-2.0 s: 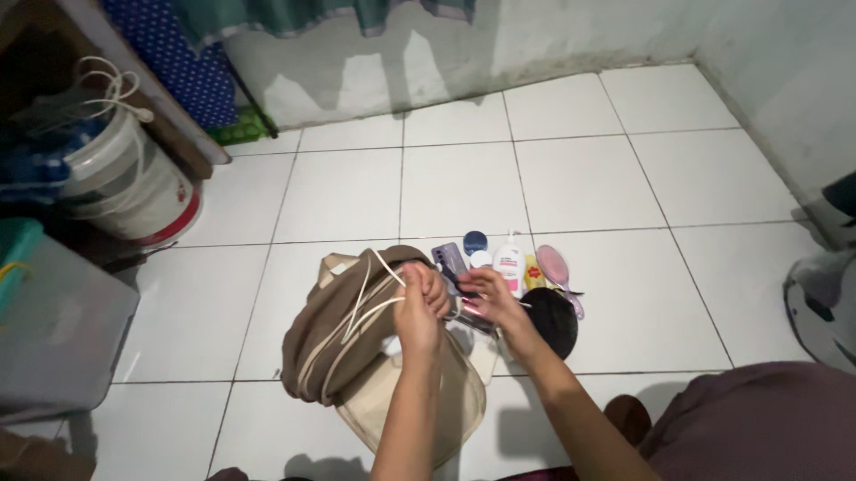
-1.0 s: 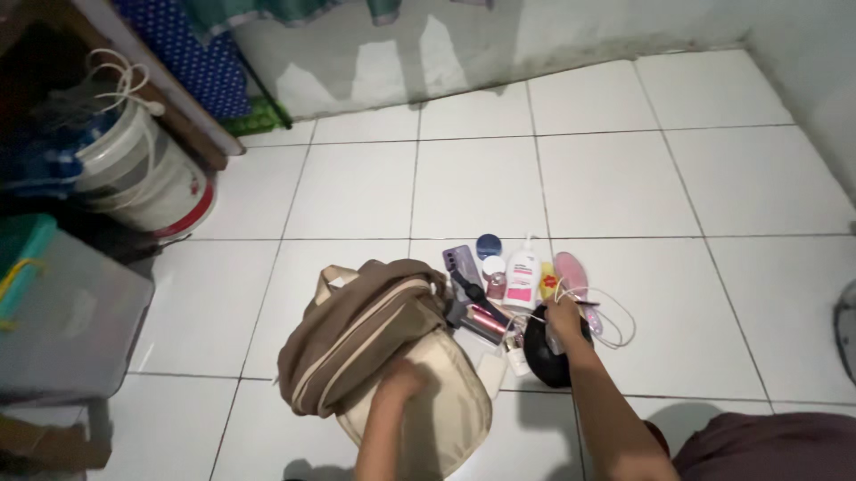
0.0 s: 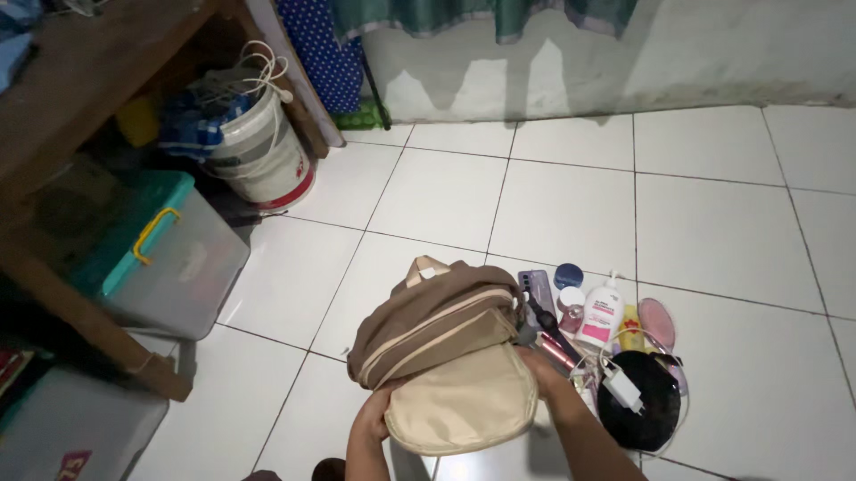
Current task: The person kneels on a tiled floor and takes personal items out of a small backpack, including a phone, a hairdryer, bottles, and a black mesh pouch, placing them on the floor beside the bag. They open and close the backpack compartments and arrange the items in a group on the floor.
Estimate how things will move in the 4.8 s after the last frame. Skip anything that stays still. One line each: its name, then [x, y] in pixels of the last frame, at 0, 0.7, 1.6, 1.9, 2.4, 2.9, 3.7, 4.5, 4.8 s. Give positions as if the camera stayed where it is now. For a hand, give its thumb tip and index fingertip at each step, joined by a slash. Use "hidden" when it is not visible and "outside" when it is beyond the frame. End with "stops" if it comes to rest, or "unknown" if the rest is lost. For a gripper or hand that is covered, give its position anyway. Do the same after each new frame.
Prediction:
brown and beige backpack: [439, 334] [424, 326] [409, 333] [408, 336] [415, 330] [418, 325] [410, 330] [393, 345] [413, 335]
left hand: [407, 380]/[420, 380] [377, 351]/[387, 345] [487, 321]/[483, 318] [457, 318]/[451, 320] [392, 317]/[390, 320] [364, 345]/[372, 344] [387, 368]/[344, 341] [344, 339]/[352, 333] [350, 349]/[344, 320]
right hand: [501, 348]/[489, 350] [519, 316]/[516, 322] [514, 318]/[536, 288] [494, 325]/[501, 318] [429, 331]/[432, 313] [417, 320]/[422, 314] [422, 293]/[430, 287] [511, 333]/[508, 338] [519, 324]/[508, 322]

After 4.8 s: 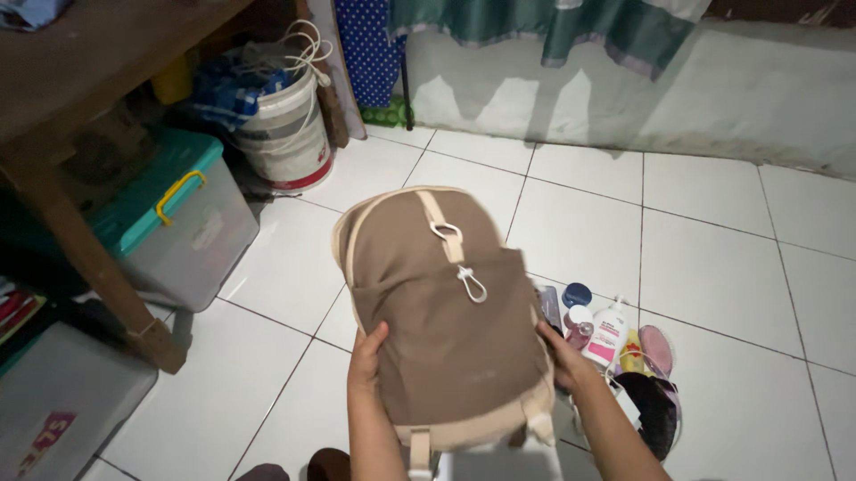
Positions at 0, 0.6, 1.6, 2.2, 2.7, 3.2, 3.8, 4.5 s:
brown and beige backpack: [448, 318] [482, 276] [438, 294] [446, 311] [427, 312] [443, 309] [514, 310] [514, 317]
left hand: [385, 323]/[377, 296] [410, 292]/[374, 281] [383, 325]/[398, 308] [371, 329]/[384, 314] [357, 330]/[370, 317] [366, 326]/[378, 317] [430, 290]/[412, 275] [471, 333]/[456, 343]
right hand: [539, 325]/[524, 323] [529, 320]/[534, 292] [564, 274]/[557, 260] [537, 295]/[540, 288] [586, 327]/[597, 324] [565, 307]/[570, 272] [559, 310]/[575, 271] [576, 313]/[597, 279]

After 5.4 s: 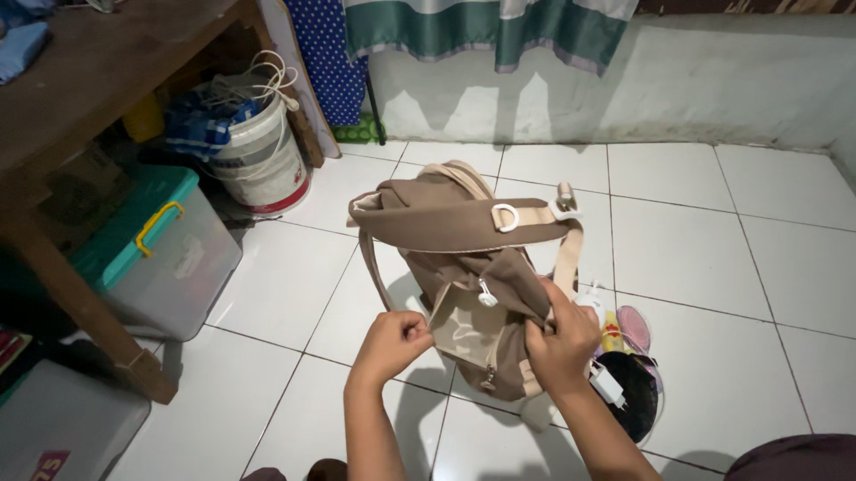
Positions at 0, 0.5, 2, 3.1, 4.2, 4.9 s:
brown and beige backpack: [471, 278] [463, 302] [452, 356] [444, 271] [409, 316] [421, 321]
white charger with cable: [607, 386] [607, 386] [607, 386] [607, 386] [607, 386] [603, 360]
left hand: [426, 340]/[415, 343] [487, 362]/[468, 343] [418, 302]/[413, 301] [342, 325]/[338, 315] [451, 392]/[435, 346] [451, 387]/[453, 369]
right hand: [534, 317]/[541, 282] [492, 279]/[498, 243] [450, 300]/[466, 296] [418, 309]/[406, 295] [518, 426]/[512, 408] [593, 380]/[608, 365]

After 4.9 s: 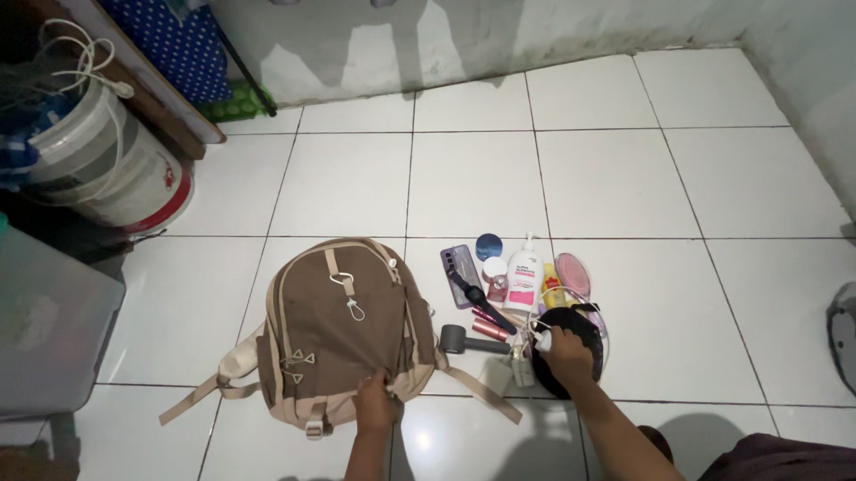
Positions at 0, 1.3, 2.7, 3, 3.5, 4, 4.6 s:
brown and beige backpack: [345, 331] [324, 354] stops
white charger with cable: [543, 339] [407, 343] [494, 377] [452, 365] [410, 334] [496, 419] [412, 350]
left hand: [390, 399]/[390, 376] [371, 296]/[406, 265] [509, 356]/[477, 326] [440, 313]/[437, 306] [389, 289]/[411, 279] [495, 369]/[508, 355] [397, 297]/[406, 289]
right hand: [539, 352]/[552, 333] [469, 358]/[469, 353] [524, 325]/[530, 329] [482, 367]/[482, 365] [470, 374]/[473, 370] [537, 341]/[548, 341] [454, 414]/[466, 412]

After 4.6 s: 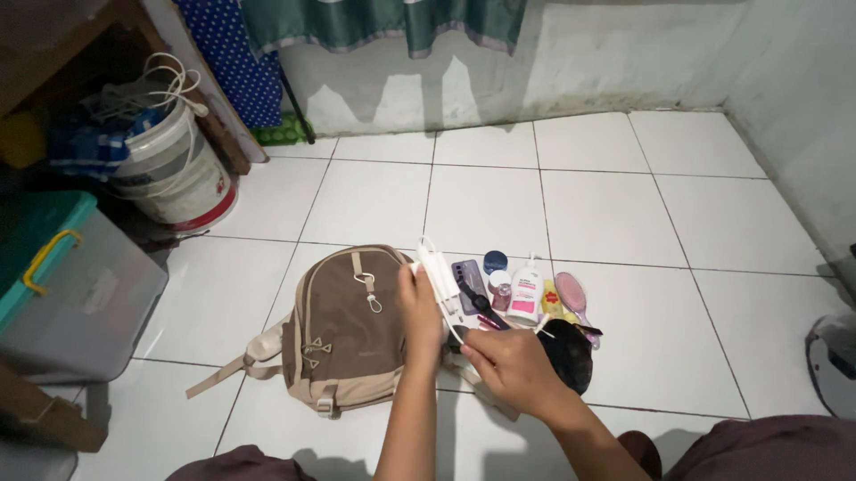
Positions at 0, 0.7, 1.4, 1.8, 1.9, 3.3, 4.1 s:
white charger with cable: [440, 278] [472, 317] [490, 320] [479, 312] [476, 311] [476, 311] [446, 312]
left hand: [423, 270]/[430, 268] [461, 286]/[486, 289] [489, 300]/[500, 304] [481, 297]/[476, 297] [479, 296]/[471, 296] [473, 311]/[469, 311] [429, 321]/[425, 317]
right hand: [465, 349]/[475, 349] [531, 297]/[529, 294] [524, 299]/[525, 290] [516, 299]/[522, 283] [510, 304]/[516, 282] [483, 321]/[473, 315] [449, 317]/[462, 314]

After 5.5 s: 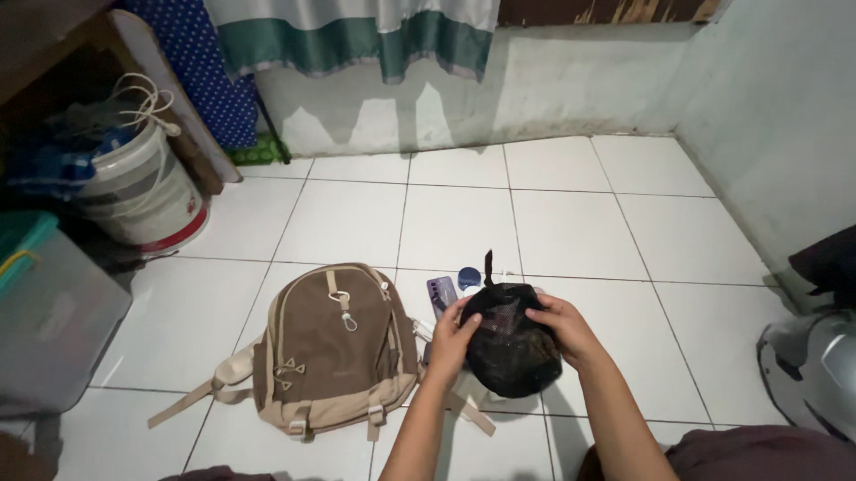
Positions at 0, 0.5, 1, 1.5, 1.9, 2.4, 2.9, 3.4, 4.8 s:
black mesh pouch: [511, 339] [483, 321] [492, 332] [494, 355] [464, 354] [495, 364] [480, 370] [411, 345] [433, 396]
left hand: [480, 318]/[473, 298] [467, 333]/[472, 301] [481, 348]/[495, 310] [483, 337]/[487, 317] [426, 310]/[423, 310] [437, 323]/[437, 340] [459, 342]/[464, 347] [402, 332]/[409, 331] [408, 390]/[404, 395]
right hand: [529, 311]/[519, 300] [499, 313]/[502, 298] [503, 322]/[502, 319] [498, 323]/[498, 320] [498, 328]/[500, 327] [494, 328]/[495, 325] [472, 350]/[475, 344] [465, 362]/[461, 353] [470, 425]/[469, 402]

